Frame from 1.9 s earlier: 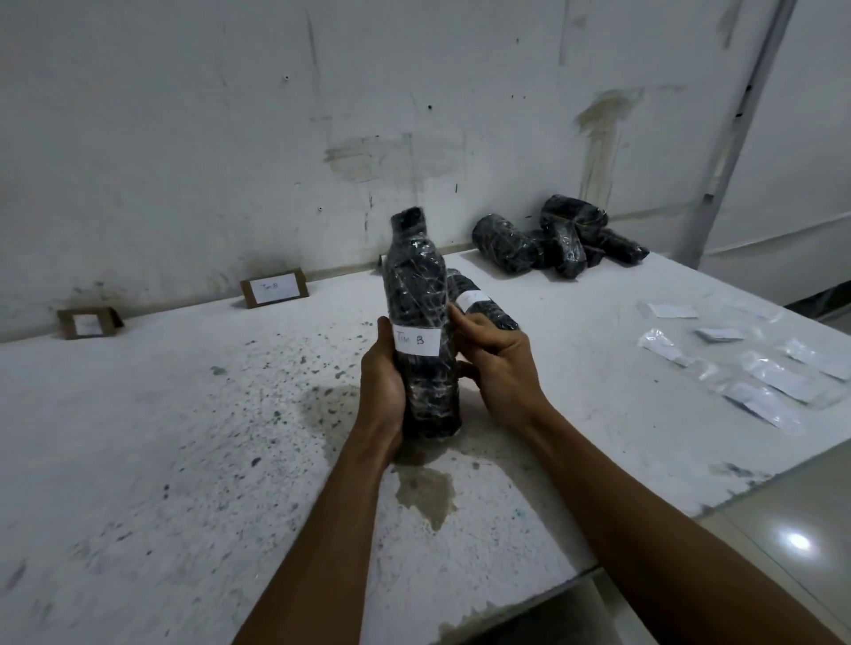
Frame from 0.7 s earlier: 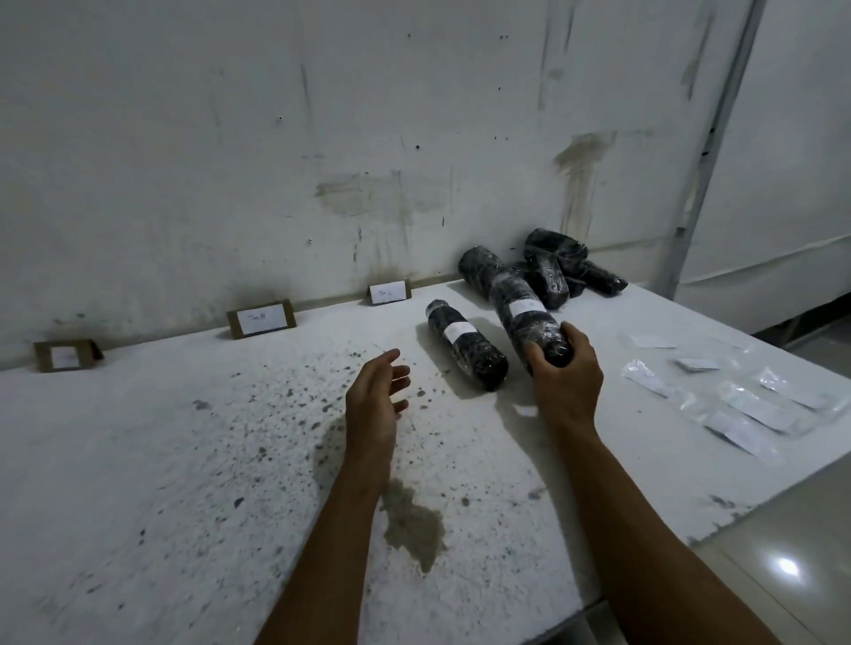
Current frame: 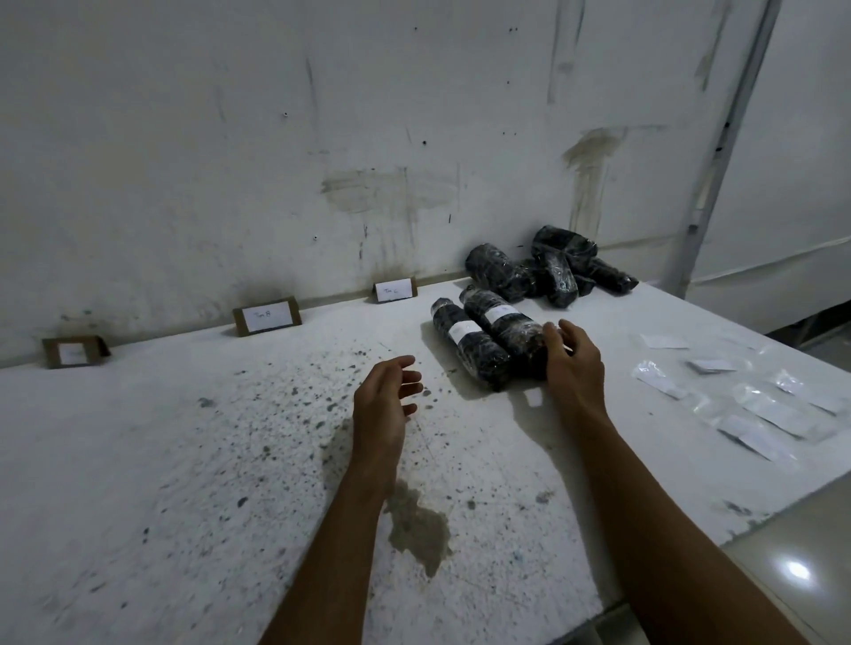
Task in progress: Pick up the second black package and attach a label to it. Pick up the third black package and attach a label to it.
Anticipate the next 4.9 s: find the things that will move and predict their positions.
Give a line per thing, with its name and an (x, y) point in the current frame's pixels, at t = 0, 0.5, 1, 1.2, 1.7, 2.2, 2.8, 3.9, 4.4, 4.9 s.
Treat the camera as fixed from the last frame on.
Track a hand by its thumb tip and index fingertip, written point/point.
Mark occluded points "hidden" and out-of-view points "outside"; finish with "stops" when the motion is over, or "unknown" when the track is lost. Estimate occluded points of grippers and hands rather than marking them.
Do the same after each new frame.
wide black plastic-wrapped package: (496, 271) (496, 271) (496, 271) (496, 271) (497, 269) (496, 267) (589, 260) (506, 326) (456, 317) (466, 323)
white taped paper label: (661, 380) (661, 380) (661, 380) (661, 380) (661, 380) (661, 380) (661, 380) hidden (641, 363) (594, 345)
left hand: (392, 364)/(416, 357) (406, 370)/(426, 366) (424, 341)/(424, 352) (416, 336)/(421, 345) (404, 341)/(412, 350) (402, 338)/(413, 346) (472, 312)/(489, 310) (534, 385)/(476, 334) (493, 367)/(432, 334) (503, 385)/(446, 331)
right hand: (552, 325)/(560, 320) (567, 331)/(567, 325) (576, 325)/(574, 316) (549, 317)/(549, 310) (497, 294)/(516, 259) (494, 292)/(510, 261) (591, 304)/(627, 278) (616, 410)/(648, 361) (629, 370)/(635, 365) (579, 357)/(582, 359)

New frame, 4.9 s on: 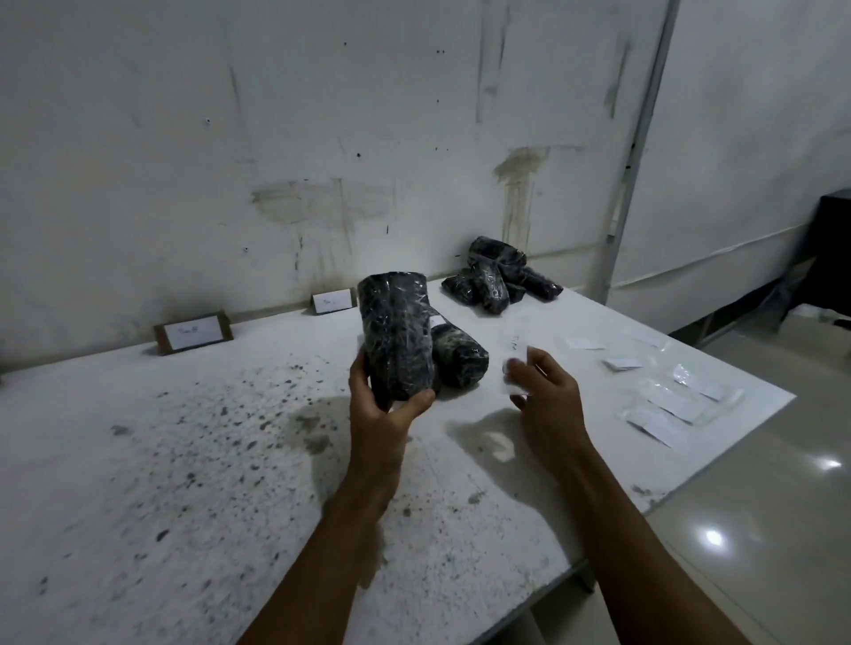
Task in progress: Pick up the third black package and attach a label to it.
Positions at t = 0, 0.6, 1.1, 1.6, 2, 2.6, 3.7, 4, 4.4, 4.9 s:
wide black plastic-wrapped package: (396, 335) (402, 342) (400, 344) (400, 352) (433, 369) (434, 371) (432, 378) (428, 373) (426, 373) (412, 385)
white taped paper label: (517, 351) (491, 362) (478, 365) (476, 376) (463, 380) (452, 386) (449, 394) (439, 386) (451, 382) (439, 398)
left hand: (434, 393)/(380, 343) (408, 373)/(389, 350) (407, 375)/(389, 355) (422, 387)/(393, 358) (454, 418)/(426, 358) (424, 371)/(410, 344) (430, 371)/(421, 356) (413, 364)/(417, 353) (442, 367)/(424, 362) (442, 396)/(432, 369)
right hand: (505, 362)/(507, 364) (486, 385)/(484, 369) (480, 377)/(478, 372) (485, 380)/(468, 373) (469, 387)/(464, 389) (460, 389)/(459, 393) (453, 393)/(455, 399) (443, 388)/(456, 372) (433, 395)/(446, 357) (440, 400)/(433, 358)

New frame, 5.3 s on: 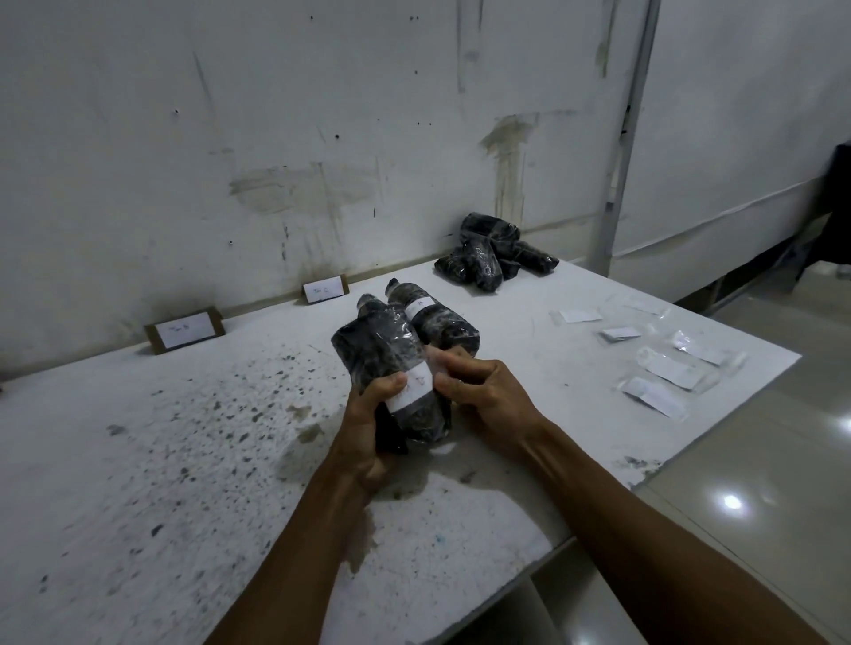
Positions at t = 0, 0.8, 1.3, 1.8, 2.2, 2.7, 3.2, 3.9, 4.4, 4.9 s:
wide black plastic-wrapped package: (394, 376) (409, 378) (416, 372) (404, 374) (399, 381) (409, 381) (404, 381) (398, 379) (392, 371) (406, 360)
white taped paper label: (410, 386) (426, 398) (416, 385) (401, 387) (399, 402) (417, 398) (409, 393) (400, 392) (402, 384) (414, 372)
left hand: (421, 384)/(422, 361) (434, 385)/(410, 350) (408, 355)/(420, 363) (436, 383)/(413, 353) (432, 383)/(415, 361) (419, 363)/(420, 354) (413, 347)/(416, 359) (398, 347)/(419, 370) (394, 342)/(391, 346) (384, 358)/(398, 340)
right hand: (426, 383)/(417, 353) (428, 374)/(439, 367) (432, 359)/(436, 365) (412, 389)/(426, 340) (425, 382)/(410, 360) (425, 368)/(415, 353) (419, 379)/(418, 345) (420, 385)/(418, 347) (405, 398)/(417, 340) (429, 371)/(429, 339)

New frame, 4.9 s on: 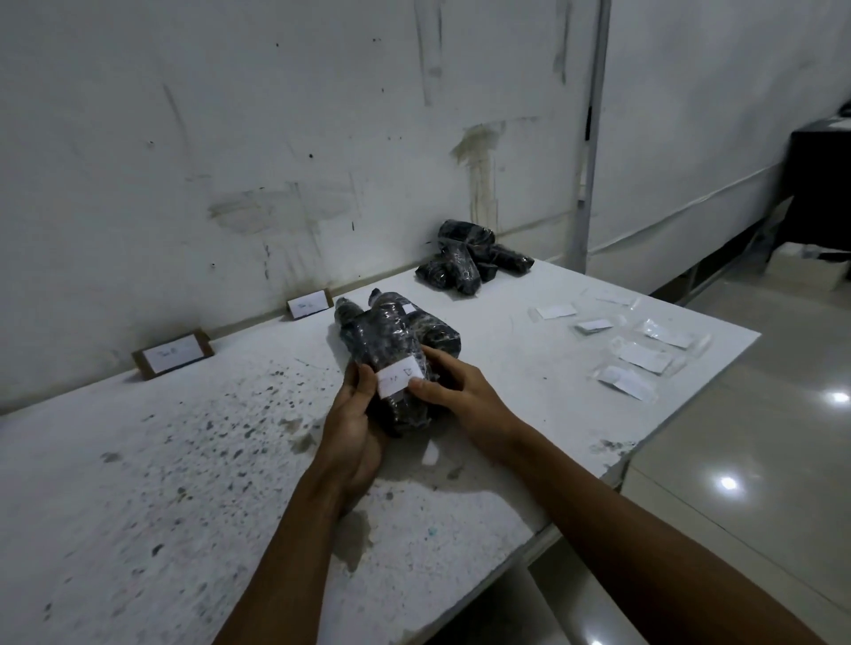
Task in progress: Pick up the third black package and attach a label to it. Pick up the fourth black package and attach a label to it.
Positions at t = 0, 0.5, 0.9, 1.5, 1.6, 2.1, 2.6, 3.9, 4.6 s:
wide black plastic-wrapped package: (390, 366) (474, 297) (470, 282) (431, 296) stops
slim black plastic-wrapped package: (461, 267) (461, 267) (461, 267) (461, 267) (461, 267) (461, 267) (461, 262) (485, 289) (465, 288)
white taped paper label: (398, 376) (491, 307) (479, 283) (439, 301) stops
left hand: (367, 365)/(381, 348) (352, 372)/(363, 353) (372, 336)/(342, 339) (363, 328)/(356, 337) (360, 333)/(354, 339) (349, 337)/(345, 337) (347, 335)/(344, 334) (446, 371)/(458, 364) (421, 359)/(434, 352)
right hand: (411, 375)/(410, 345) (498, 318)/(482, 299) (494, 284)/(497, 288) (460, 283)/(459, 308) (472, 277)/(461, 308) (484, 289)/(492, 285) (459, 272)/(481, 273) (482, 302)/(504, 304) (487, 236)/(501, 237)

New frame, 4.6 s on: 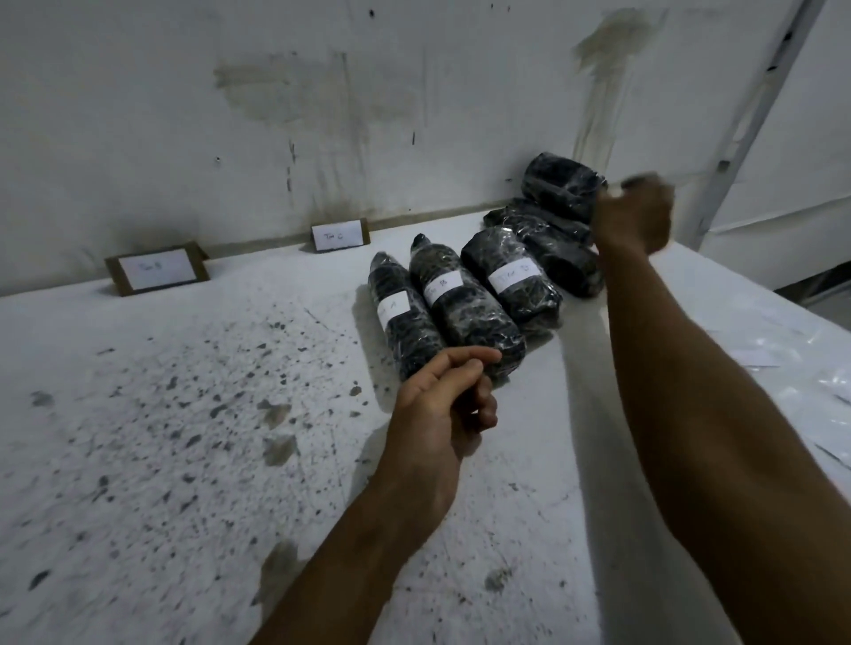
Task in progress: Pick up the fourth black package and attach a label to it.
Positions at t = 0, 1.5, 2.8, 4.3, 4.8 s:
black wrapped package with pale edge: (564, 186) (610, 218) (524, 378) (563, 412) (545, 412)
white taped paper label: (802, 478) (802, 478) (755, 425) (630, 420) (589, 413)
left hand: (478, 366)/(501, 362) (495, 372)/(523, 354) (538, 409)/(520, 357) (557, 423)/(528, 330) (544, 413)/(512, 332)
right hand: (604, 184)/(622, 190) (623, 272)/(645, 280) (732, 441)/(781, 368) (649, 435)/(706, 312) (604, 417)/(708, 323)

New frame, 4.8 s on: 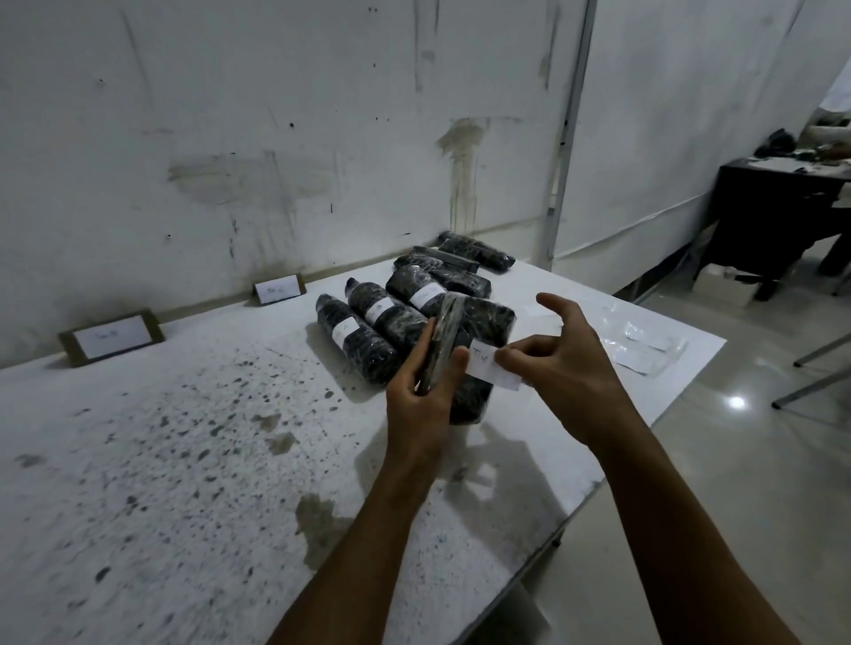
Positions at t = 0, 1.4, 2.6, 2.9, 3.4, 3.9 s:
black wrapped package with pale edge: (465, 356) (423, 346) (438, 348) (438, 349) (438, 352) (417, 343)
white taped paper label: (492, 364) (435, 352) (466, 357) (471, 361) (454, 362) (420, 355)
left hand: (464, 351)/(437, 318) (387, 343)/(407, 332) (433, 343)/(415, 320) (447, 346)/(419, 324) (437, 345)/(428, 325) (426, 328)/(421, 323)
right hand: (496, 351)/(536, 292) (430, 356)/(429, 338) (448, 345)/(446, 357) (459, 348)/(446, 353) (472, 345)/(457, 346) (428, 339)/(449, 295)

